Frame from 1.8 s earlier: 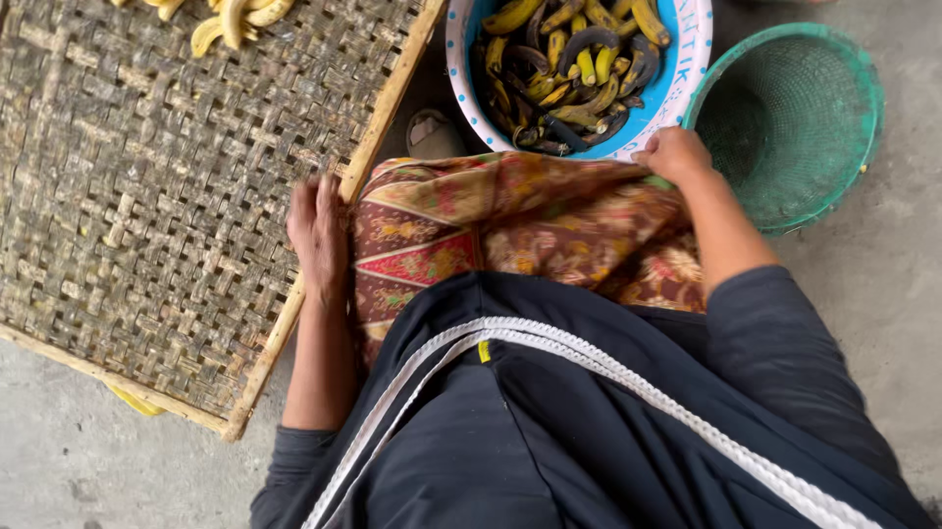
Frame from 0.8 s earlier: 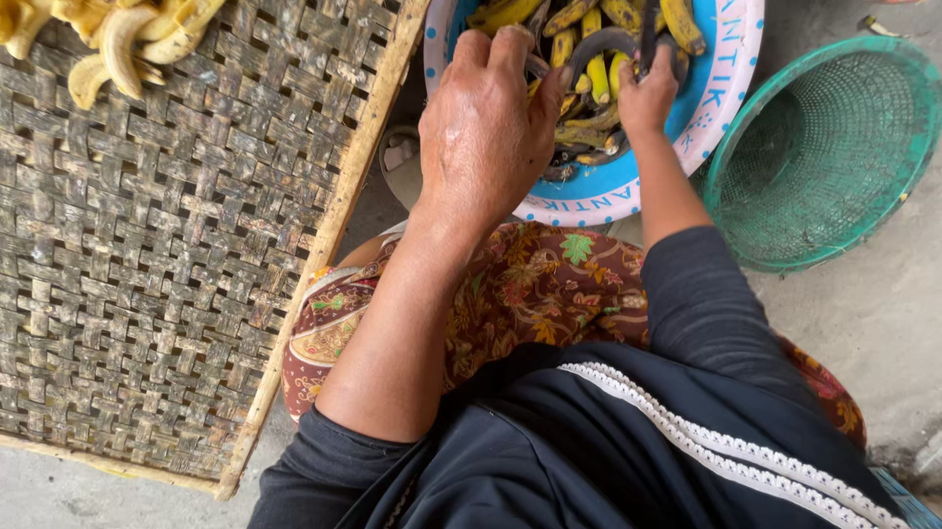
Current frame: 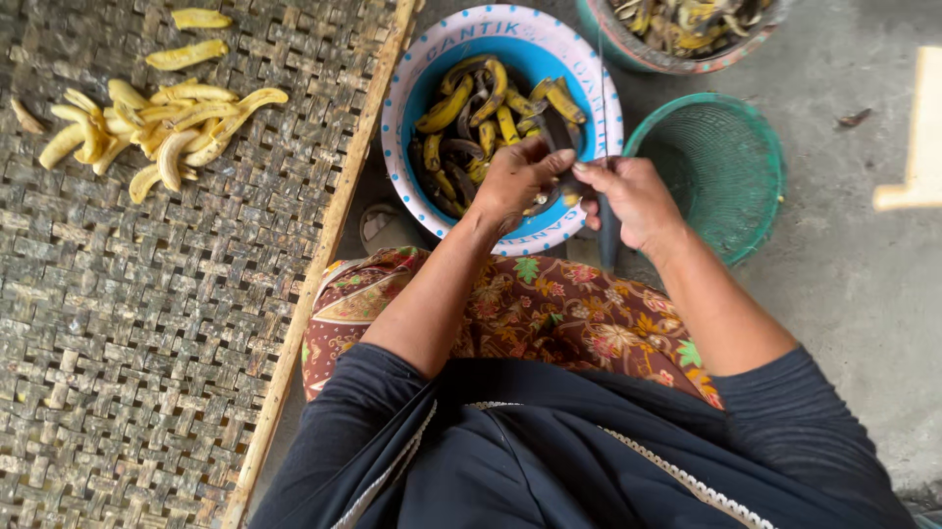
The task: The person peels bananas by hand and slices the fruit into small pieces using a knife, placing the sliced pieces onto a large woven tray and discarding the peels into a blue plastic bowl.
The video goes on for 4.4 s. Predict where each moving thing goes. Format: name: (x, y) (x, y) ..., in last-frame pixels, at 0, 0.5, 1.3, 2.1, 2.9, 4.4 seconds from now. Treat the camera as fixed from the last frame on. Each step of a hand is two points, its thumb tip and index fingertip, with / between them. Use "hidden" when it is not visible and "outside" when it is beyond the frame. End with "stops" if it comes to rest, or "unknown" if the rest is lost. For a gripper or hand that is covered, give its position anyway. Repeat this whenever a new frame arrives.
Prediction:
black-handled knife: (605, 176) (602, 191) (621, 189) (783, 123) (645, 165) (594, 185)
black-skinned banana: (559, 147) (594, 164) (631, 175) (666, 201) (723, 237) (626, 218)
left hand: (569, 153)/(569, 147) (562, 129)/(563, 129) (567, 145)/(580, 141) (583, 170)/(584, 159) (592, 179)/(598, 183) (569, 173)/(571, 147)
right hand: (584, 162)/(581, 176) (605, 201)/(604, 157) (624, 186)/(609, 161) (750, 154)/(791, 138) (604, 198)/(602, 196) (582, 211)/(597, 196)

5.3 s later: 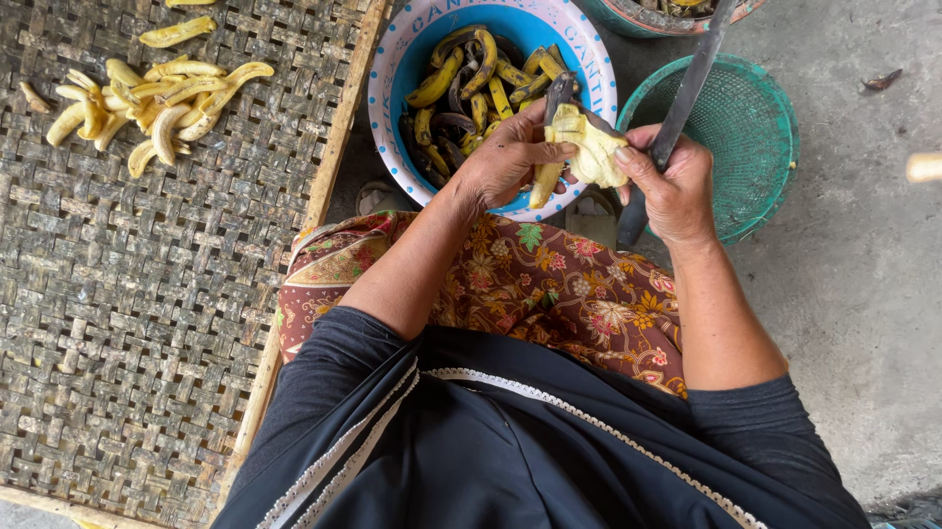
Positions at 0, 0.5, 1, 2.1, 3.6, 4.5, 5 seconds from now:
black-handled knife: (680, 110) (638, 105) (587, 120) (625, 151) (665, 111) (698, 113) (769, 75)
black-skinned banana: (556, 143) (563, 153) (562, 180) (541, 170) (535, 176) (531, 180) (483, 136)
left hand: (574, 152)/(586, 114) (590, 164)/(586, 150) (591, 184)/(572, 170) (588, 152)/(579, 156) (571, 173)/(581, 147) (565, 162)/(584, 150) (479, 55)/(500, 91)
right hand: (623, 151)/(626, 147) (599, 152)/(618, 122) (595, 163)/(603, 156) (594, 168)/(597, 153) (614, 160)/(617, 147) (641, 151)/(642, 136) (761, 114)/(774, 110)

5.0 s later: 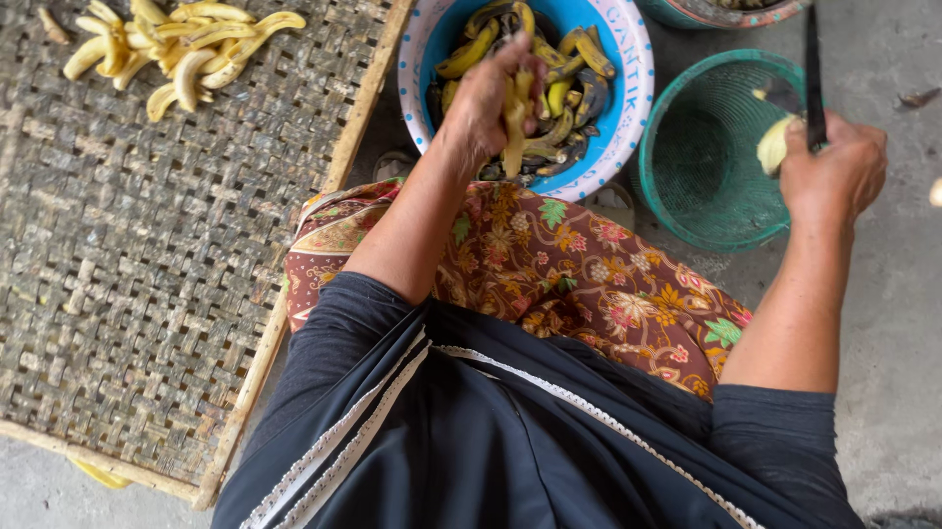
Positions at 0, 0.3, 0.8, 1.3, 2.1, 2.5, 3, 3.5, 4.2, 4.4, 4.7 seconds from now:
black-handled knife: (814, 88) (734, 91) (580, 97) (536, 134) (508, 148) (464, 117) (533, 159) (500, 132) (595, 114) (605, 110) (610, 82)
black-skinned banana: (515, 121) (484, 98) (487, 106) (467, 93) (421, 101) (387, 113) (201, 54) (237, 78) stops
yellow banana with brown patches: hidden hidden hidden hidden hidden hidden hidden (479, 132) (566, 116) (582, 112) (593, 105)
left hand: (521, 35)/(539, 75) (447, 21)/(474, 47) (470, 29)/(508, 48) (450, 6)/(497, 35) (424, 6)/(479, 27) (442, 83)/(437, 37) (255, 69)/(223, 58) (398, 79)/(387, 65) (567, 143)/(564, 103) (592, 133)/(586, 96) (605, 122)/(599, 83)
right hand: (800, 128)/(813, 125) (687, 135)/(677, 143) (544, 111)/(539, 115) (528, 160)/(530, 177) (481, 131)/(487, 156) (453, 138)/(454, 164) (512, 134)/(515, 132) (477, 137)/(486, 136) (601, 139)/(601, 99) (604, 130)/(613, 91) (617, 119)/(631, 88)

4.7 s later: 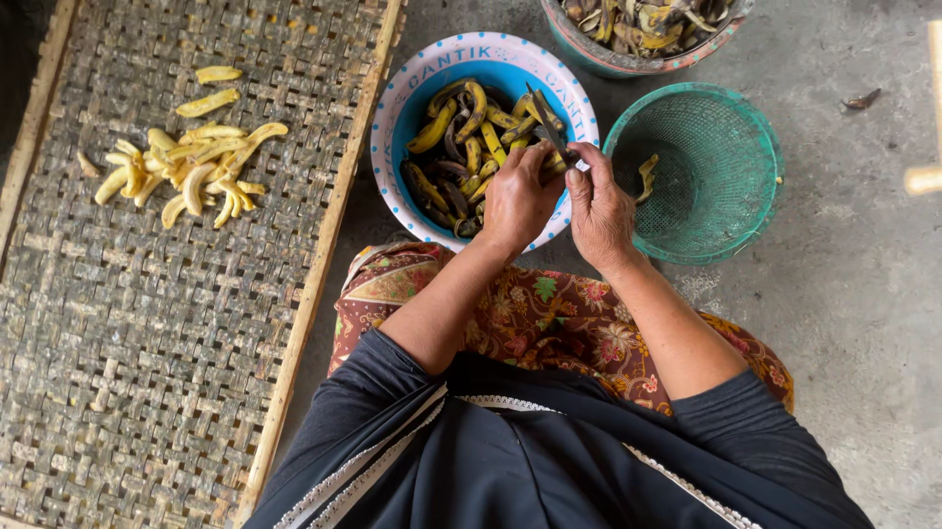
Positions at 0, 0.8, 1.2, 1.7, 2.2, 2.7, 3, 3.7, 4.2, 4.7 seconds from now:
black-handled knife: (558, 140) (586, 147) (588, 143) (662, 126) (579, 155) (619, 153) (700, 128) (633, 128) (660, 115) (684, 122)
yellow banana with brown patches: (551, 162) (560, 152) (555, 148) (548, 142) (556, 144) (542, 128) (535, 126) (567, 151) (565, 144) (569, 151)
left hand: (565, 174)/(552, 142) (557, 167)/(560, 127) (561, 161)/(559, 129) (566, 149)/(563, 104) (572, 161)/(573, 110) (537, 134)/(525, 89) (517, 119)/(499, 69) (549, 136)/(552, 97) (575, 170)/(570, 133) (578, 170)/(577, 116)
right hand: (572, 169)/(578, 141) (595, 155)/(577, 149) (604, 139)/(583, 161) (665, 128)/(645, 123) (589, 160)/(573, 131) (626, 139)/(608, 132) (676, 128)/(677, 148) (586, 157)/(578, 162) (604, 147)/(598, 150) (631, 142)/(628, 144)

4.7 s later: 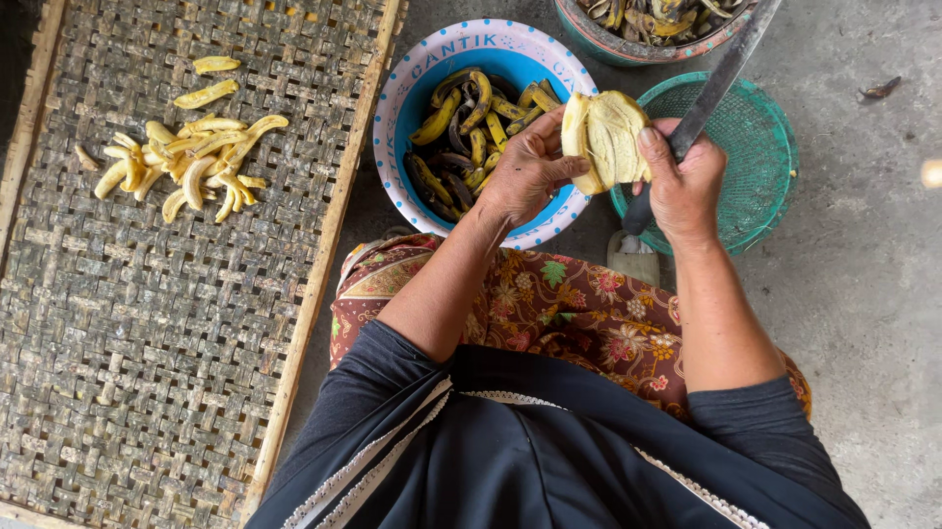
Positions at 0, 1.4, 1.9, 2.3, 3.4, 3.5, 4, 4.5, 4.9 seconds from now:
black-handled knife: (699, 112) (596, 170) (562, 164) (559, 173) hidden hidden (488, 186) (556, 122) (540, 146)
yellow banana with brown patches: (578, 143) (532, 121) (532, 118) (541, 130) (431, 185) (355, 157) (278, 197) stops
brown overripe banana: hidden hidden hidden hidden hidden hidden hidden (528, 172) (541, 151)
left hand: (588, 162)/(586, 107) (532, 97)/(548, 77) (532, 105)/(542, 83) (519, 106)/(538, 92) (445, 180)/(433, 167) (380, 153)/(367, 150) (391, 142)/(360, 128) (487, 161)/(500, 143) (537, 167)/(525, 152)
right hand: (643, 132)/(640, 135) (586, 207)/(585, 222) (558, 193)/(566, 207) (554, 186)/(560, 197) (537, 172)/(538, 165) (540, 174)/(544, 172) (494, 205)/(500, 192) (532, 161)/(538, 162) (551, 170)/(561, 131)

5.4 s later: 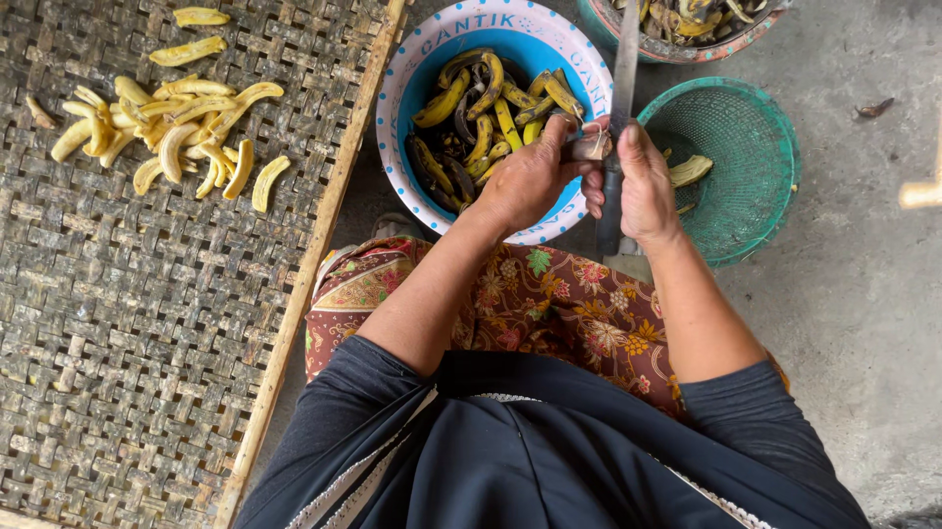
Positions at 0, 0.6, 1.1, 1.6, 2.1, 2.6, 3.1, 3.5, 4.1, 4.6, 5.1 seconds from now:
black-handled knife: (620, 118) (651, 141) (755, 129) (632, 138) (644, 136) (641, 132) (633, 138) (657, 146) (545, 159) (556, 134) (599, 138)
brown overripe banana: (584, 147) (556, 110) (564, 105) (593, 138) (597, 146) (597, 126) (605, 127) (597, 157) (466, 106) (451, 108) hidden
bright yellow-green banana: (508, 123) (508, 123) (508, 123) (508, 123) (508, 123) (508, 123) (508, 123) (508, 123) (508, 123) (507, 137) (569, 135)
left hand: (584, 165)/(570, 131) (559, 101)/(570, 96) (583, 95)/(585, 77) (605, 142)/(617, 140) (613, 165)/(607, 146) (601, 138)/(599, 107) (618, 150)/(620, 122) (605, 193)/(614, 159) (509, 134)/(500, 95) (492, 122)/(474, 118) (577, 173)/(562, 128)
right hand: (635, 131)/(596, 133) (664, 145)/(641, 157) (721, 142)/(721, 151) (603, 169)/(603, 159) (620, 163)/(621, 162) (636, 166)/(639, 135) (644, 139)/(619, 146) (612, 158)/(636, 149) (539, 166)/(546, 168) (535, 149)/(539, 155) (598, 156)/(604, 114)

